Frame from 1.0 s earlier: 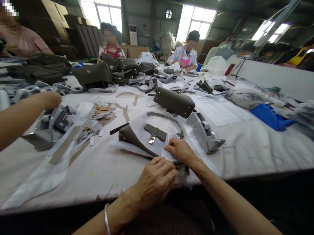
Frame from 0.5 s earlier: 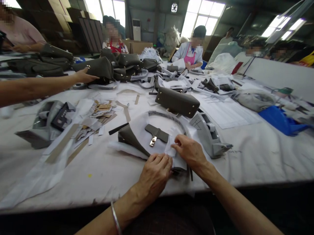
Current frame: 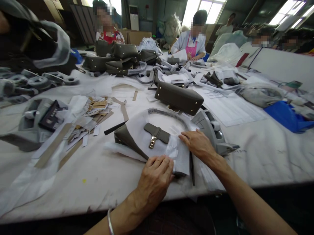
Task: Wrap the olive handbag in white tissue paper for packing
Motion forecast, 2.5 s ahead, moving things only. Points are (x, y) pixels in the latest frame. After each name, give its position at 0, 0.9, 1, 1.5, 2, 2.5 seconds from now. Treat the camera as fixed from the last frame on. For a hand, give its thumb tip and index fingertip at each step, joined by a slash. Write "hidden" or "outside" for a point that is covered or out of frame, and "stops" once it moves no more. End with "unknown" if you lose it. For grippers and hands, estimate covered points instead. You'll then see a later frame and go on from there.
small piece of clear tape: hidden hidden (225, 135) (238, 149) (186, 158) (168, 154)
right hand: (181, 135)/(180, 136) (227, 134)/(224, 139) (228, 133)/(226, 138) (239, 154)/(241, 157) (189, 157)/(193, 162) (171, 153)/(172, 153)

